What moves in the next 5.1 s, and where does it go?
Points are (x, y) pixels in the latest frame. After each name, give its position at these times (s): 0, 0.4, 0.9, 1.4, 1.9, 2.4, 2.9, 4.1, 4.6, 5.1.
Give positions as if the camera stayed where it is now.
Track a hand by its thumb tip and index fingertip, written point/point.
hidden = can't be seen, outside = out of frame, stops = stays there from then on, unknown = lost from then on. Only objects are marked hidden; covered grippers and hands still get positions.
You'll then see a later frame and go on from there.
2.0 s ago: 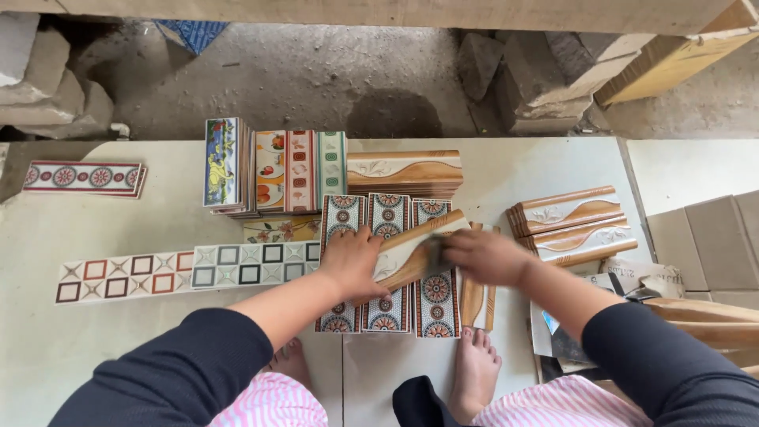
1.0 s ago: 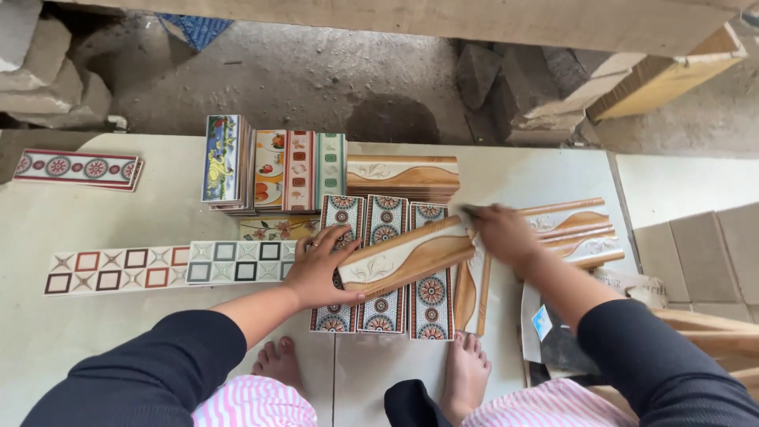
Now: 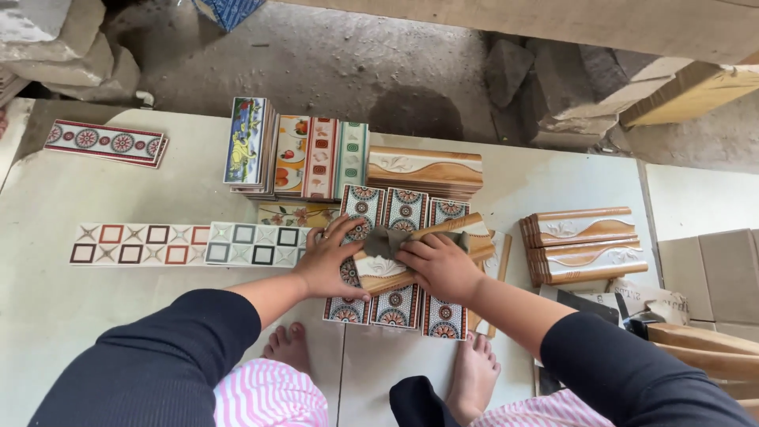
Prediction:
gray-green wiping cloth: (397, 243) (367, 256) (410, 239) (420, 235) (386, 249) (390, 257) (388, 261) (468, 231) (426, 258) (447, 221)
brown and white wave-pattern border tile: (421, 253) (431, 249) (424, 254) (421, 255) (429, 252) (428, 252) (432, 248) (422, 255) (437, 249) (415, 260)
right hand: (413, 275)/(399, 255) (384, 290)/(359, 276) (418, 270)/(404, 260) (429, 258)/(422, 251) (393, 262)/(389, 261) (400, 268)/(397, 267) (388, 283)/(385, 280) (482, 240)/(473, 231) (379, 271)/(364, 254) (444, 235)/(449, 223)

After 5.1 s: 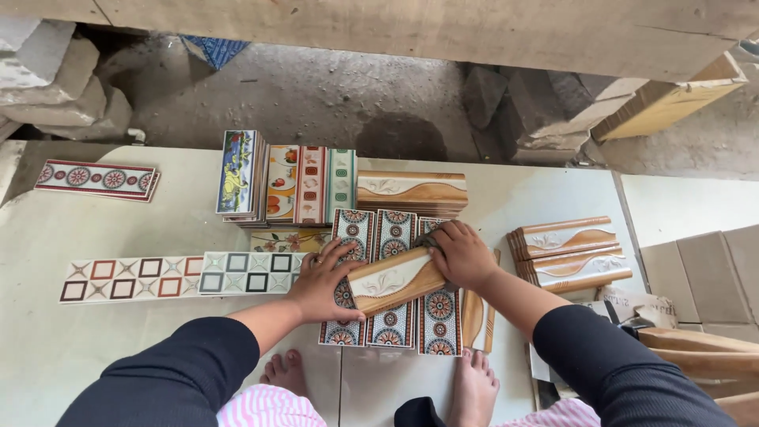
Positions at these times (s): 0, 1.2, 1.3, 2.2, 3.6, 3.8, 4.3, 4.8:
gray-green wiping cloth: (432, 237) (435, 241) (472, 253) (413, 275) (410, 260) (376, 270) (466, 235) (511, 212)
brown and white wave-pattern border tile: (403, 276) (411, 272) (410, 272) (414, 268) (419, 252) (418, 253) (408, 252) (412, 230)
left hand: (364, 321)/(364, 265) (364, 316)/(368, 261) (364, 317)/(367, 261) (356, 314)/(364, 264) (347, 276)/(357, 259) (354, 280)/(353, 260) (364, 274)/(362, 261) (358, 246)/(361, 240)
right hand: (429, 251)/(434, 239) (447, 267)/(437, 245) (427, 276)/(422, 251) (391, 315)/(366, 305) (359, 280)/(353, 251) (388, 285)/(376, 257) (489, 238)/(471, 226) (519, 226)/(519, 207)

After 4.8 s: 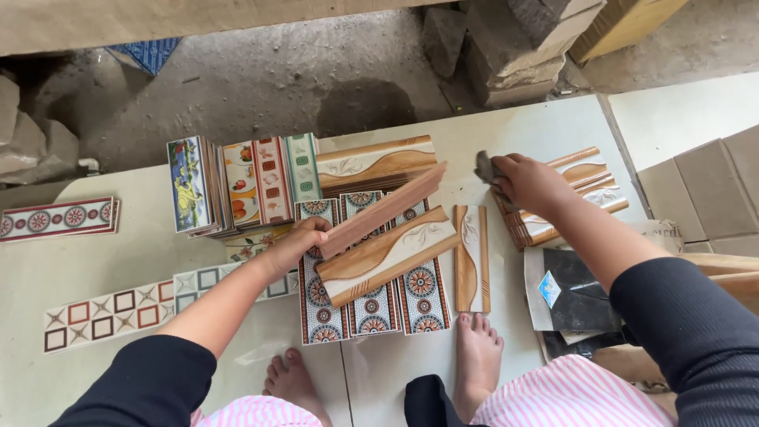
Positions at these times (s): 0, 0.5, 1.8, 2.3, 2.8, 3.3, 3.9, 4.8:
gray-green wiping cloth: (486, 170) (408, 173) (506, 161) (369, 234) (470, 219) (473, 245) (499, 203) (552, 279)
brown and white wave-pattern border tile: (383, 211) (386, 242) (396, 240) (402, 231) (394, 241) (393, 242) (445, 199) (490, 237)
left hand: (327, 240)/(333, 231) (349, 283)/(339, 247) (347, 296)/(337, 247) (345, 295)/(331, 252) (344, 296)/(334, 248) (343, 295)/(334, 248) (414, 282)/(386, 233) (418, 240)/(420, 221)
right hand: (498, 183)/(494, 161) (417, 187)/(417, 164) (523, 172)/(510, 162) (368, 308)/(346, 275) (468, 201)/(461, 194) (453, 198)/(454, 208) (510, 127)/(502, 144) (558, 227)/(553, 231)

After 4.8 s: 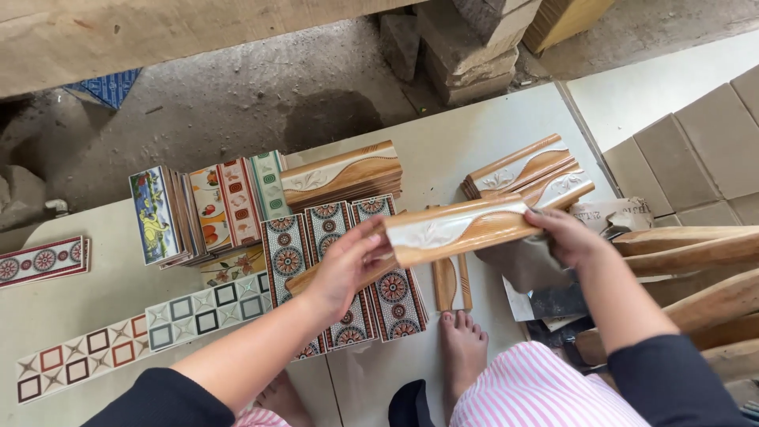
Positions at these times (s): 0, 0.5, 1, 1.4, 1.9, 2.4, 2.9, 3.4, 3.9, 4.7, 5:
gray-green wiping cloth: (528, 263) (469, 306) (450, 309) (449, 332) (456, 328) (456, 323) (460, 298) (301, 272) (385, 226) (394, 233) (350, 263)
brown and white wave-pattern border tile: (460, 229) (466, 247) (466, 252) (455, 255) (452, 250) (448, 247) (424, 260) stops
brown and white wave-pattern border tile: (350, 266) (368, 254) (369, 255) (367, 254) (367, 254) (368, 254) (366, 257) (359, 256) (346, 265) (347, 266) (356, 261)
left hand: (381, 240)/(385, 221) (382, 265)/(384, 242) (377, 274)/(381, 259) (370, 277)/(374, 262) (366, 279)/(370, 262) (366, 279)/(371, 262) (340, 299)/(327, 246) (302, 292)/(300, 238) (316, 304)/(306, 244) stops
right hand: (527, 212)/(524, 216) (496, 273)/(493, 275) (477, 294)/(470, 295) (456, 309)/(452, 312) (461, 289)/(476, 292) (462, 288)/(474, 287) (437, 274)/(440, 267) (329, 308)/(299, 289) (409, 247)/(385, 230) (406, 253)/(387, 256) (336, 297)/(315, 301)

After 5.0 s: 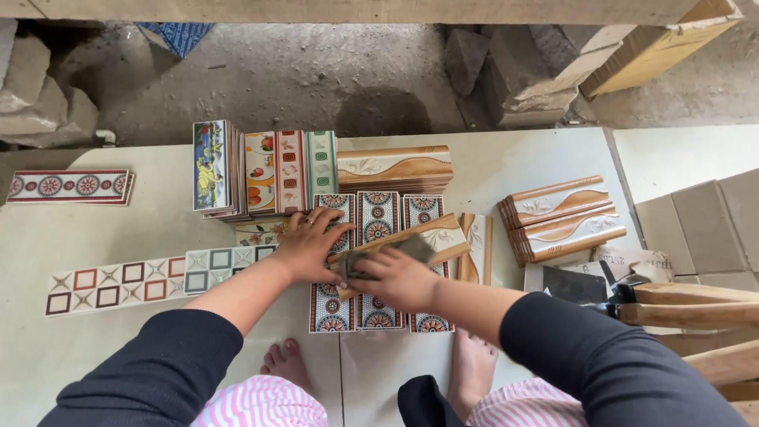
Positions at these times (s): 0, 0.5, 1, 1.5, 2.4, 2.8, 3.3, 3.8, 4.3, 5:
gray-green wiping cloth: (391, 255) (379, 264) (367, 283) (371, 287) (400, 259) (426, 223) (444, 235) (445, 218) (436, 221) (439, 212)
left hand: (346, 284)/(350, 228) (326, 235)/(335, 215) (335, 253)/(337, 224) (360, 274)/(360, 239) (357, 273)/(363, 259) (358, 271)/(372, 251) (363, 269)/(373, 250) stops
right hand: (371, 285)/(351, 284) (354, 290)/(339, 260) (372, 316)/(345, 306) (350, 321)/(346, 319) (399, 298)/(369, 276) (428, 255)/(414, 232) (437, 264)/(418, 259) (461, 236)/(446, 225) (449, 236)/(435, 234) (452, 229)/(437, 224)

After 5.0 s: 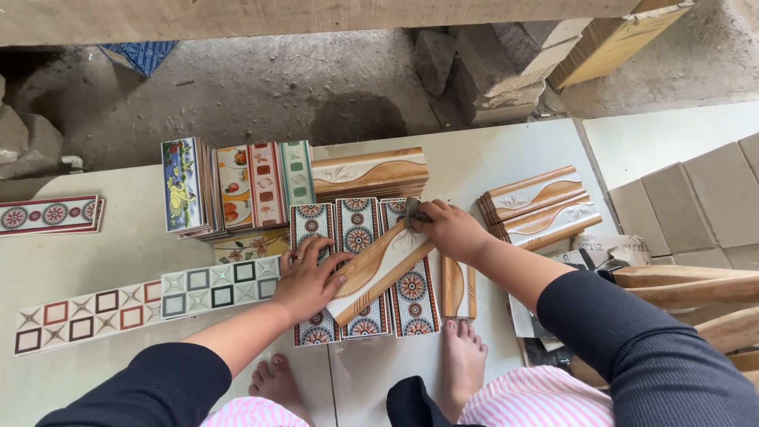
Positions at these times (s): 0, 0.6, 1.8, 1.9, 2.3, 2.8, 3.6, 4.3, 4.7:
gray-green wiping cloth: (415, 212) (423, 228) (442, 212) (435, 215) (418, 220) (439, 221) (448, 209) (458, 266) (436, 245)
brown and white wave-pattern border tile: (379, 270) (382, 269) (390, 254) (388, 256) (388, 258) (389, 255) (389, 258) (397, 255) (399, 222)
left hand: (344, 276)/(350, 257) (345, 276)/(350, 255) (370, 301)/(380, 252) (370, 300)/(379, 253) (370, 299)/(378, 253) (371, 299)/(378, 253) (369, 301)/(379, 254) (371, 308)/(385, 245) (379, 284)/(361, 202)
right hand: (429, 228)/(415, 225) (432, 238)/(418, 236) (449, 224)/(439, 216) (442, 229)/(430, 221) (433, 240)/(413, 225) (440, 239)/(433, 228) (451, 228)/(443, 220) (429, 230)/(437, 236) (434, 185)/(434, 195)

